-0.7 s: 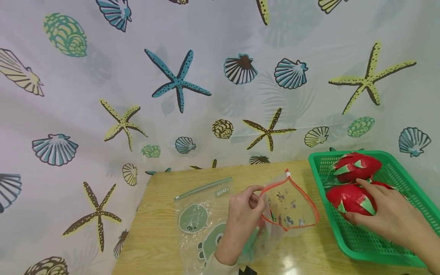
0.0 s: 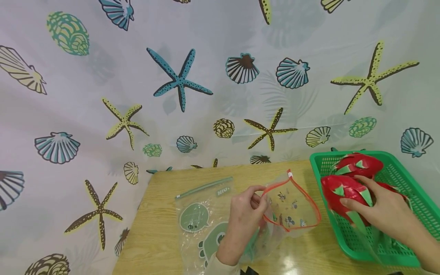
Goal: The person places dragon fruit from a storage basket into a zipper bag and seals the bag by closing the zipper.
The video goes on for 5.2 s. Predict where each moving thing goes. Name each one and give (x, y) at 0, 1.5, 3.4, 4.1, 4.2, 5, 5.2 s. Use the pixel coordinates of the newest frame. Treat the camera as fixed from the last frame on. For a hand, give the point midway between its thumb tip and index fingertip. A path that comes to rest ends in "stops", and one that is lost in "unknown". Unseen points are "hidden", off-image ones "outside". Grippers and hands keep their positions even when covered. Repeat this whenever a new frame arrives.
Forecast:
clear cartoon bag with orange zipper: (282, 215) (288, 221) (276, 216) (274, 213) (274, 213) (276, 205) (280, 204)
red dragon fruit: (347, 195) (310, 214) (296, 208) (290, 203) (290, 203) (288, 206) (293, 211)
left hand: (266, 190) (281, 199) (299, 236) (298, 240) (297, 241) (291, 223) (286, 217)
right hand: (343, 184) (310, 198) (302, 198) (301, 191) (301, 191) (290, 203) (294, 205)

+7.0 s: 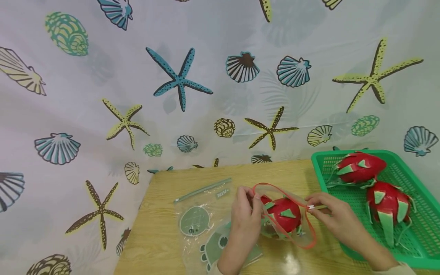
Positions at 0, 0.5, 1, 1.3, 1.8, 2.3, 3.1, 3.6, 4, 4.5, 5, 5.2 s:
clear cartoon bag with orange zipper: (280, 215) (273, 217) (270, 217) (266, 209) (267, 195) (271, 202) (265, 203) (268, 199) (273, 199) (266, 198) (255, 199) (255, 199)
red dragon fruit: (283, 215) (276, 216) (273, 216) (266, 209) (271, 198) (280, 202) (274, 203) (275, 200) (280, 202) (288, 204) hidden hidden
left hand: (257, 194) (251, 200) (246, 199) (237, 190) (231, 173) (228, 170) (223, 173) (236, 167) (267, 169) (291, 176) (301, 178) (302, 178)
right hand: (303, 205) (296, 204) (297, 202) (298, 194) (302, 181) (310, 179) (299, 179) (300, 175) (301, 176) (302, 178) stops

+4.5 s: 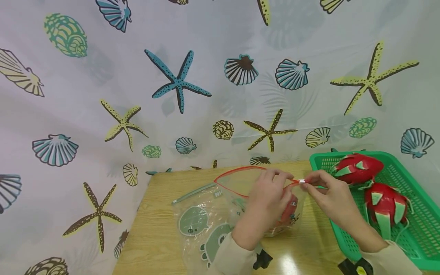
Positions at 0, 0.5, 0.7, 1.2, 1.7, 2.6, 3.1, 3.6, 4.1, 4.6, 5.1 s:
clear cartoon bag with orange zipper: (265, 202) (253, 202) (254, 202) (252, 202) (252, 201) (270, 209) (271, 210) (270, 208) (267, 208) stops
red dragon fruit: (287, 208) hidden hidden hidden (287, 211) (284, 209) (280, 207) (277, 207) (274, 207) stops
left hand: (290, 179) (300, 182) (300, 181) (298, 180) (296, 180) (289, 183) (281, 182) (274, 183) (265, 184) (258, 184) (252, 183)

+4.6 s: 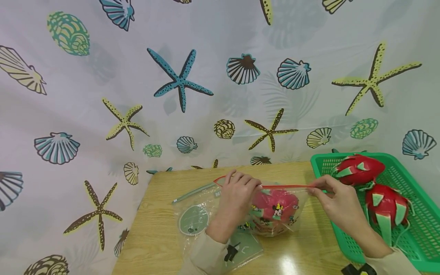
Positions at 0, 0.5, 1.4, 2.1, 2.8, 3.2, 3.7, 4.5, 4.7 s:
clear cartoon bag with orange zipper: (268, 206) (268, 206) (266, 206) (266, 207) (268, 209) (266, 211) (268, 207) (278, 200) (279, 200)
red dragon fruit: (275, 205) (274, 205) (275, 203) (275, 203) (276, 205) (272, 206) (278, 202) (279, 186) (280, 186)
red dragon fruit: (269, 225) (269, 225) (269, 225) (269, 225) (271, 225) (272, 229) (273, 224) (282, 218) (282, 215)
left hand: (260, 182) (254, 182) (233, 180) (222, 182) (245, 204) (256, 210) (259, 208) (266, 191) (266, 190)
right hand: (305, 185) (306, 185) (308, 186) (308, 186) (304, 194) (283, 214) (282, 211) (293, 193) (293, 189)

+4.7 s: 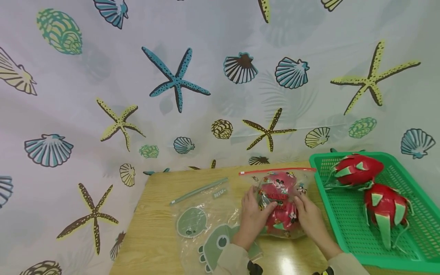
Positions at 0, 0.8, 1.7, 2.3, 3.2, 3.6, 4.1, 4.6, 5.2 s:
clear cartoon bag with orange zipper: (278, 201) (277, 197) (280, 192) (280, 196) (280, 202) stops
red dragon fruit: (278, 186) (277, 186) (276, 176) stops
red dragon fruit: (281, 216) (280, 212) (280, 198) (280, 199) (284, 204) stops
left hand: (264, 190) (279, 208) (279, 194) (273, 195) (219, 203) (196, 211) (183, 222) (179, 224) (182, 219)
right hand: (291, 189) (282, 216) (285, 205) (281, 202) (251, 225) (249, 231) (250, 238) (250, 238) (250, 234)

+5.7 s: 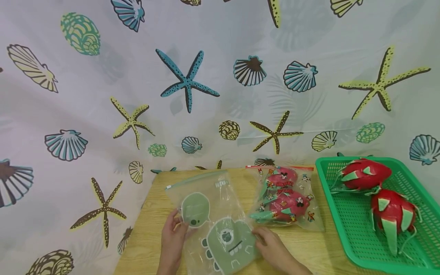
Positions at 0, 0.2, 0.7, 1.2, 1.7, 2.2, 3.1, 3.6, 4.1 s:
clear zipper bag with green dinosaur: (214, 222) (212, 219) (215, 214) (227, 207) (252, 197) (259, 203) (256, 216) stops
left hand: (187, 212) (187, 209) (195, 204) (217, 208) (241, 225) (247, 230) (258, 240) (267, 229) (277, 206)
right hand: (253, 233) (252, 231) (246, 222) (242, 211) (246, 204) (264, 200) (284, 204) (287, 203) (285, 199)

